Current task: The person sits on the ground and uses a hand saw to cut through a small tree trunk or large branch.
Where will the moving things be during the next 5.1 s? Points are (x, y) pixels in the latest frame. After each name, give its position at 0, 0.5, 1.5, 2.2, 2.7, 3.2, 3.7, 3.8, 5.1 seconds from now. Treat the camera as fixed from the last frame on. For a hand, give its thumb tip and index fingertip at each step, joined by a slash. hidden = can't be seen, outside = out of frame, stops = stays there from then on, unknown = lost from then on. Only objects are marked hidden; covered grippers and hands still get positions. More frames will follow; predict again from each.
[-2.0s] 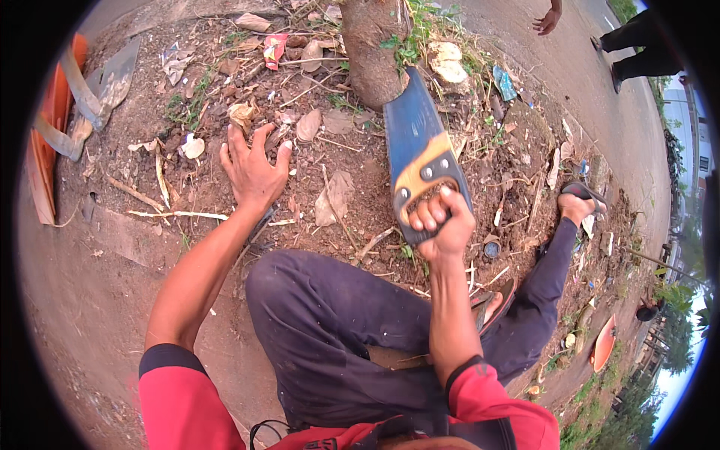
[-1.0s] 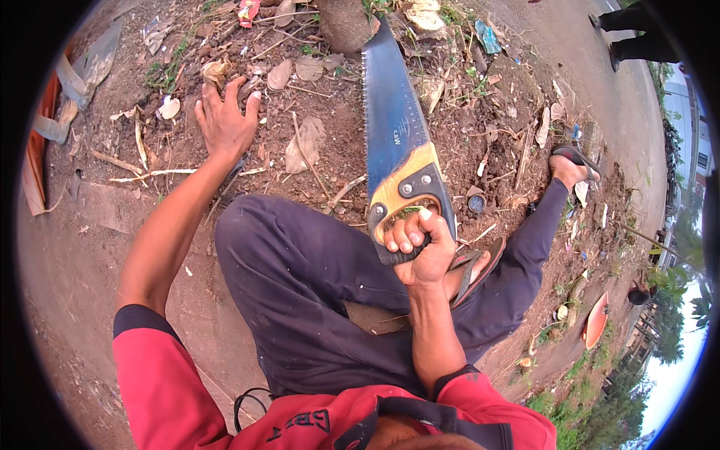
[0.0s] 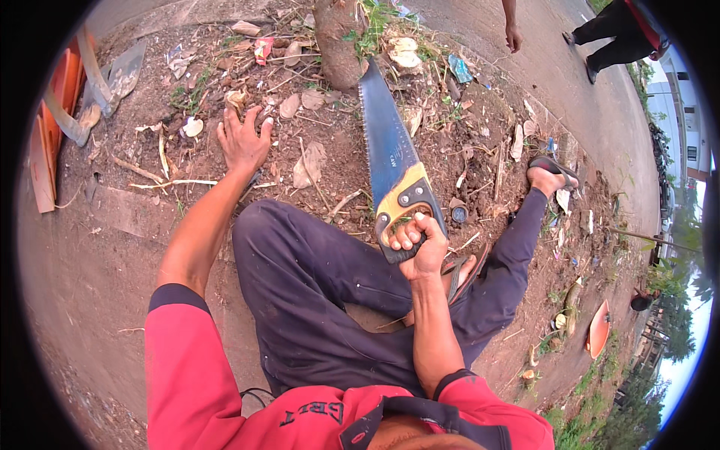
blue hand saw with orange and black handle: (395, 166) (362, 86) (385, 144) (401, 73) (426, 76) (445, 88) (456, 80) (449, 82) (486, 157)
left hand: (268, 124)/(256, 109) (271, 114)/(260, 100) (274, 119)/(264, 105) (287, 106)/(274, 93) (306, 100)/(292, 86) (315, 105)/(299, 88) (317, 105)/(299, 88) (317, 105)/(299, 88) (319, 92)/(295, 67)
right hand: (423, 210)/(422, 226) (378, 102)/(374, 114) (406, 178)/(401, 194) (406, 96)/(399, 98) (427, 97)/(419, 95) (446, 102)/(437, 103) (462, 85)/(459, 100) (455, 94)/(448, 106) (488, 187)/(484, 197)

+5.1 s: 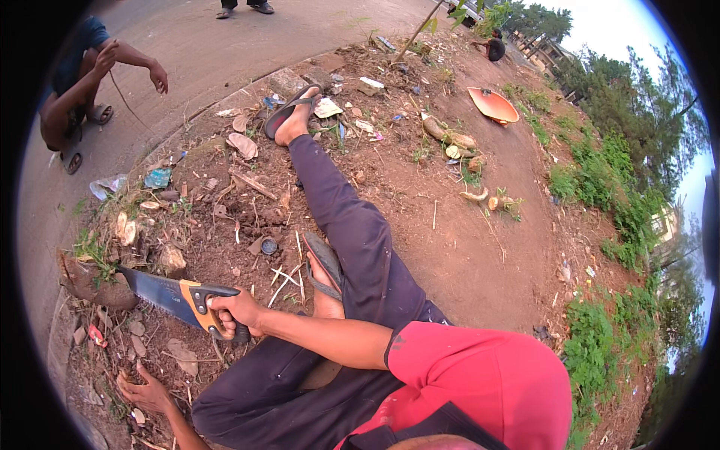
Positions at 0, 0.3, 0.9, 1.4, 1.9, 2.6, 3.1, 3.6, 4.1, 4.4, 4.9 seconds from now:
blue hand saw with orange and black handle: (180, 300) (179, 299) (169, 356) (178, 388) (166, 363) (131, 322) (137, 337) (163, 350) (147, 342) (173, 353) (145, 379)
left hand: (132, 369)/(114, 376) (154, 358)/(138, 345) (151, 430)/(133, 425) (163, 447)/(144, 445) (147, 423)/(133, 430) (131, 402)/(126, 412) (139, 412)/(131, 418) (138, 412)/(131, 418) (135, 406)/(129, 414) (137, 406)/(130, 413) (149, 447)/outside
right hand: (208, 303)/(214, 311) (210, 300)/(214, 306) (200, 353)/(202, 358) (201, 383)/(210, 391) (198, 364)/(201, 369) (143, 322)/(148, 327) (143, 329)/(149, 332) (184, 350)/(192, 357) (161, 341)/(167, 349) (195, 362)/(201, 368) (161, 377)/(170, 384)

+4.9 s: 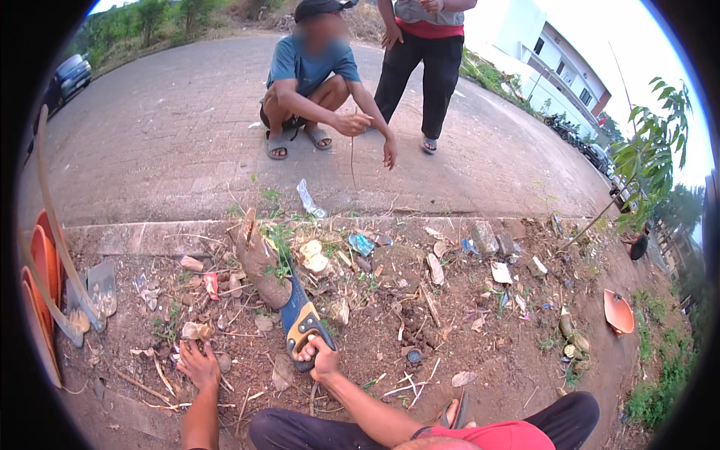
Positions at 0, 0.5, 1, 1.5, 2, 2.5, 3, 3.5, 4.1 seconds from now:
blue hand saw with orange and black handle: (300, 318) (316, 293) (321, 290) (319, 289) (317, 293) (321, 299) (320, 292) (318, 295) (314, 291)
left hand: (210, 338)/(194, 332) (217, 316)/(201, 310) (220, 315)/(204, 309) (221, 314)/(204, 309) (220, 314)/(204, 310) (221, 321)/(204, 317) (220, 314)/(203, 309) stops
right hand: (318, 331)/(320, 341) (328, 309)/(330, 321) (332, 309)/(333, 321) (331, 308)/(334, 322) (328, 309)/(330, 321) (333, 315)/(334, 328) (331, 308)/(332, 322) (329, 312)/(330, 326) (328, 308)/(328, 320)

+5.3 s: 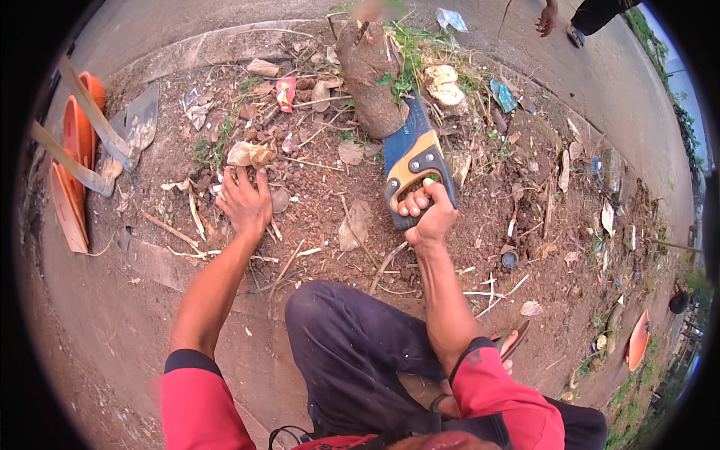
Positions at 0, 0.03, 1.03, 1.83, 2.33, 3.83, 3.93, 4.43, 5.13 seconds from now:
blue hand saw with orange and black handle: (413, 154) (405, 153) (449, 235) (393, 175) (387, 183) (383, 144) (377, 144) (392, 164) (381, 195)
left hand: (256, 173)/(234, 166) (255, 173)/(234, 167) (245, 184)/(225, 175) (232, 190)/(213, 183) (227, 197)/(208, 186) (252, 168)/(232, 162) (249, 167)/(229, 160) (256, 172)/(235, 164) (252, 177)/(233, 170)

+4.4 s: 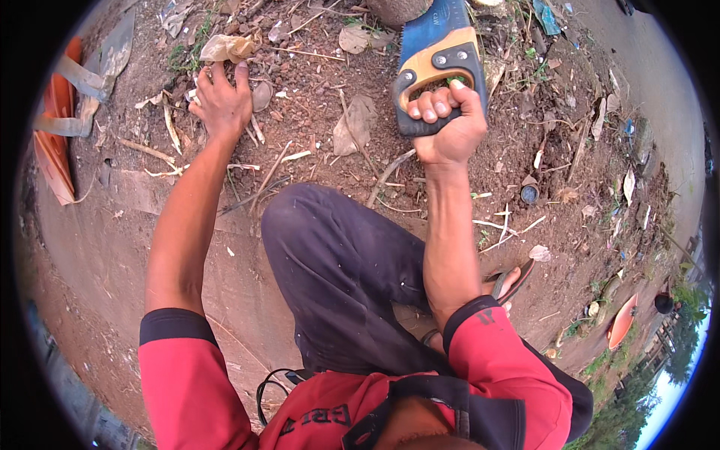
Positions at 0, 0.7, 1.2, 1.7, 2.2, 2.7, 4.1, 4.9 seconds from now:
blue hand saw with orange and black handle: (436, 54) (415, 94) (446, 138) (452, 46) (462, 165) (425, 58) (439, 63) (432, 65)
left hand: (243, 65)/(217, 59) (236, 70)/(214, 66) (237, 75)/(212, 70) (244, 64)/(218, 58) (242, 79)/(217, 70) (237, 72)/(214, 67) (250, 64)/(226, 58) (226, 75)/(206, 70)
right hand: (458, 83)/(455, 106) (439, 154)/(431, 177) (473, 216)/(468, 235) (468, 70)/(466, 91) (478, 232)/(477, 244) (444, 102)/(436, 125) (445, 109)/(441, 129) (473, 105)/(475, 126)

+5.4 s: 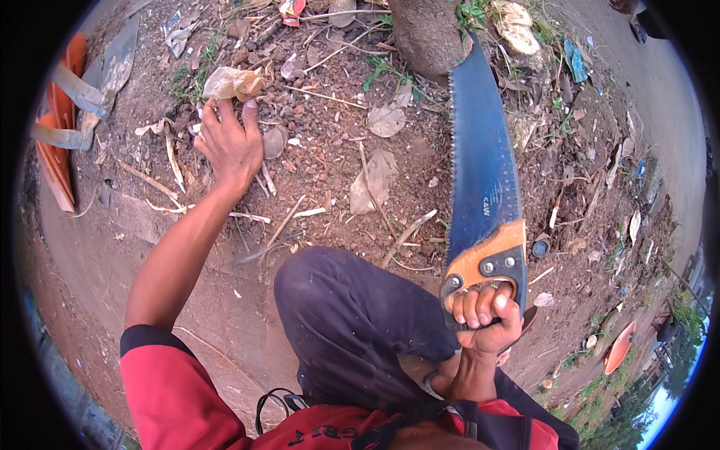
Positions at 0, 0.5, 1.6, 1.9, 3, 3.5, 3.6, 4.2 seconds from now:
blue hand saw with orange and black handle: (485, 197) (467, 110) (518, 113) (505, 221) (463, 103) (486, 157) (483, 224) (463, 117)
left hand: (250, 104)/(227, 95) (242, 107)/(215, 95) (241, 109)/(214, 96) (241, 116)/(216, 106) (264, 108)/(241, 93) (245, 107)/(221, 93) (246, 113)/(223, 100) (245, 99)/(223, 90)
right hand: (505, 297)/(500, 308) (455, 170)/(441, 194) (500, 182)/(497, 205) (521, 309)/(513, 322) (468, 167)/(460, 188) (490, 229)/(482, 252) (493, 312)/(487, 324) (464, 177)/(455, 202)

